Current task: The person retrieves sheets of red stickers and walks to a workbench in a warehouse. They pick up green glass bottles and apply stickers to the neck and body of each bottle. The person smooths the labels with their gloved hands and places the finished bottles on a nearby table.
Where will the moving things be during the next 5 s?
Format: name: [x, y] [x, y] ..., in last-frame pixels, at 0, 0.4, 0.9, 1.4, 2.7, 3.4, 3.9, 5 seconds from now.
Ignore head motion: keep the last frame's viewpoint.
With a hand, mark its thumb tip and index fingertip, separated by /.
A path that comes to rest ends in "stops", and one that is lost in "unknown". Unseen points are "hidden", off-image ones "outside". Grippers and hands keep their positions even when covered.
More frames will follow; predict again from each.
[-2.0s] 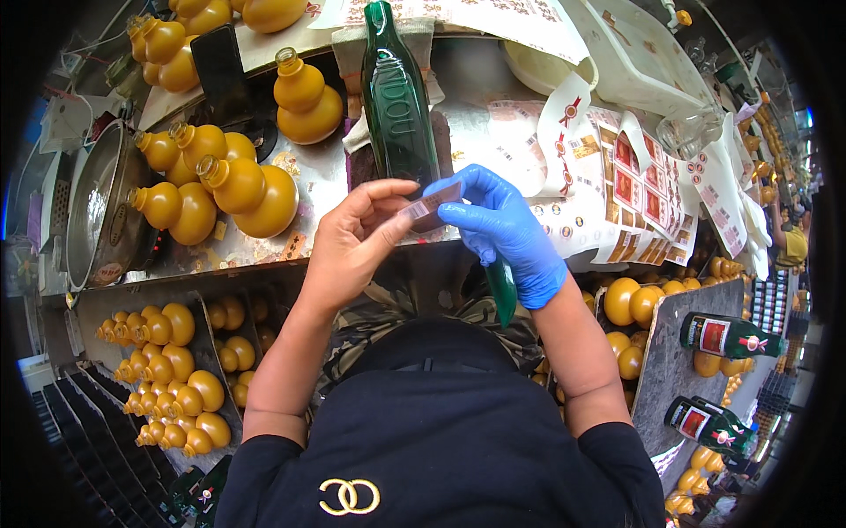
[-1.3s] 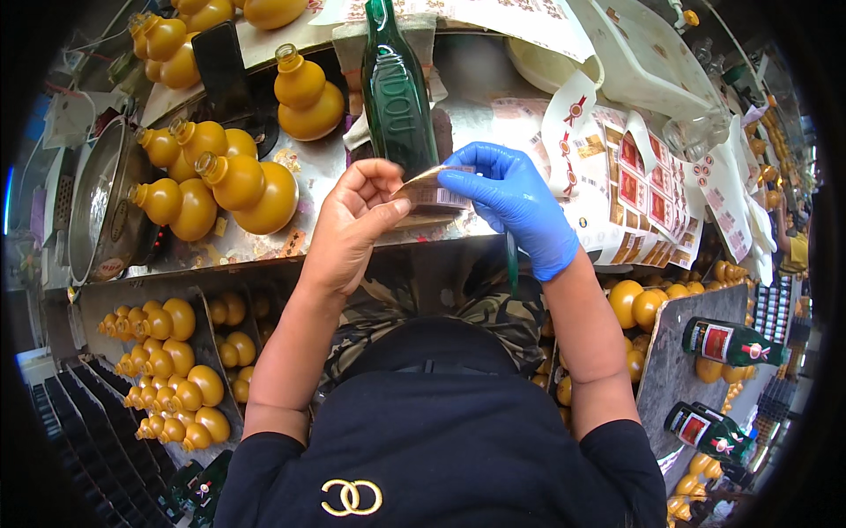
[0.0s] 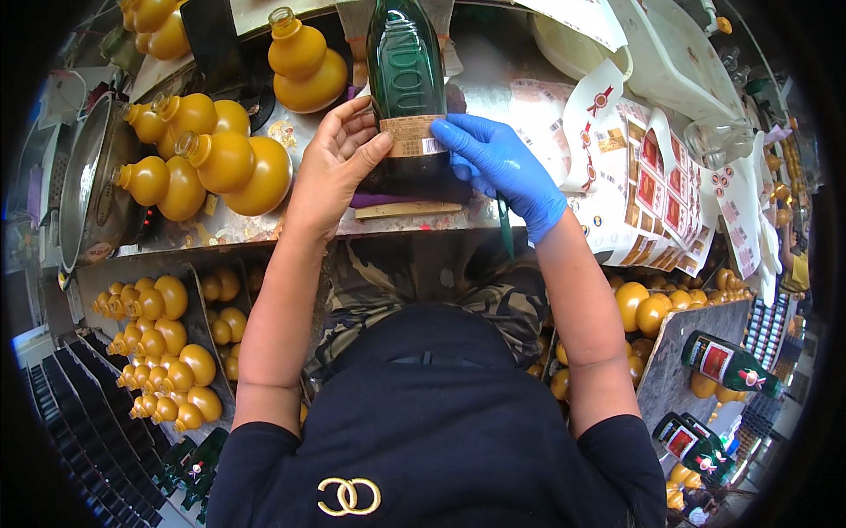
green plastic squeegee: [505, 224] [500, 221] [502, 221] [502, 220] [460, 155] [455, 155] [466, 163] hidden
left hand: [386, 135]/[369, 104] [391, 128]/[373, 103] [393, 131]/[376, 103] [394, 133]/[376, 103] [404, 135]/[384, 102] [425, 193]/[395, 119] [418, 194]/[369, 127] [414, 175]/[387, 110]
right hand: [436, 126]/[433, 143] [437, 120]/[435, 144] [439, 122]/[434, 140] [436, 125]/[434, 143] [457, 144]/[469, 128] [456, 141]/[473, 119] [470, 145]/[471, 140] [411, 170]/[395, 149]

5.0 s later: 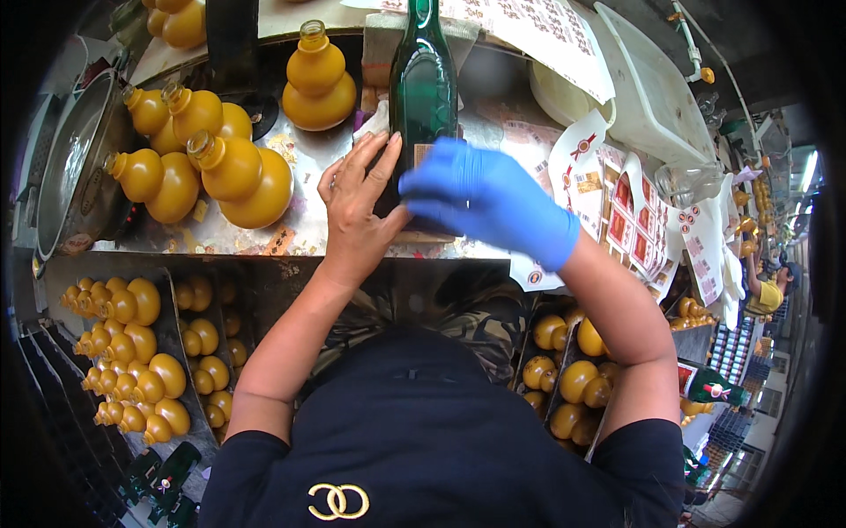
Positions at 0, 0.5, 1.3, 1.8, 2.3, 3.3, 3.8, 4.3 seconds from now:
green glass bottle: [423, 99] [420, 99] [420, 100] [420, 97] [570, 219] [647, 502] hidden hidden
brown barcode label: [422, 156] [424, 166] [417, 163] [407, 176] hidden hidden hidden hidden
green plastic squeegee: hidden hidden [434, 204] [507, 92] [540, 313] hidden hidden hidden
left hand: [413, 205]/[400, 141] [417, 203]/[385, 132] [400, 213]/[374, 133] [375, 40]/[436, 80] [294, 88]/[380, 41] [516, 280]/[517, 234] [540, 323]/[548, 286] [216, 402]/[201, 378]
right hand: [421, 202]/[412, 182] [450, 165]/[442, 157] [457, 214]/[446, 207] [501, 22]/[460, 49] [590, 236]/[608, 214] [682, 510]/[672, 518] [724, 506]/[717, 504] unknown

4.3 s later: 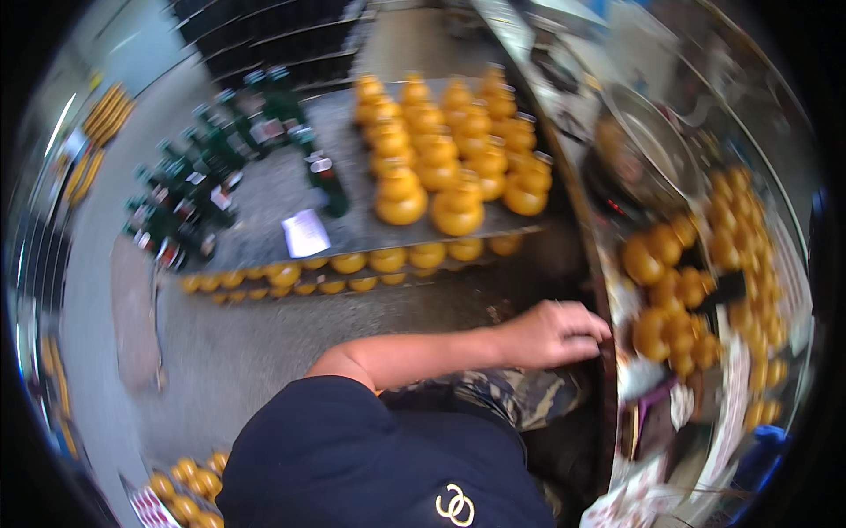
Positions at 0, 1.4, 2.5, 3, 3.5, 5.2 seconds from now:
green plastic squeegee: hidden [604, 464] outside outside outside outside
green glass bottle: [321, 178] [664, 385] [693, 411] stops
left hand: [587, 348]/[599, 332] [731, 287]/[717, 320] [638, 527]/[649, 521] outside/[633, 518] [635, 520]/[634, 514] outside

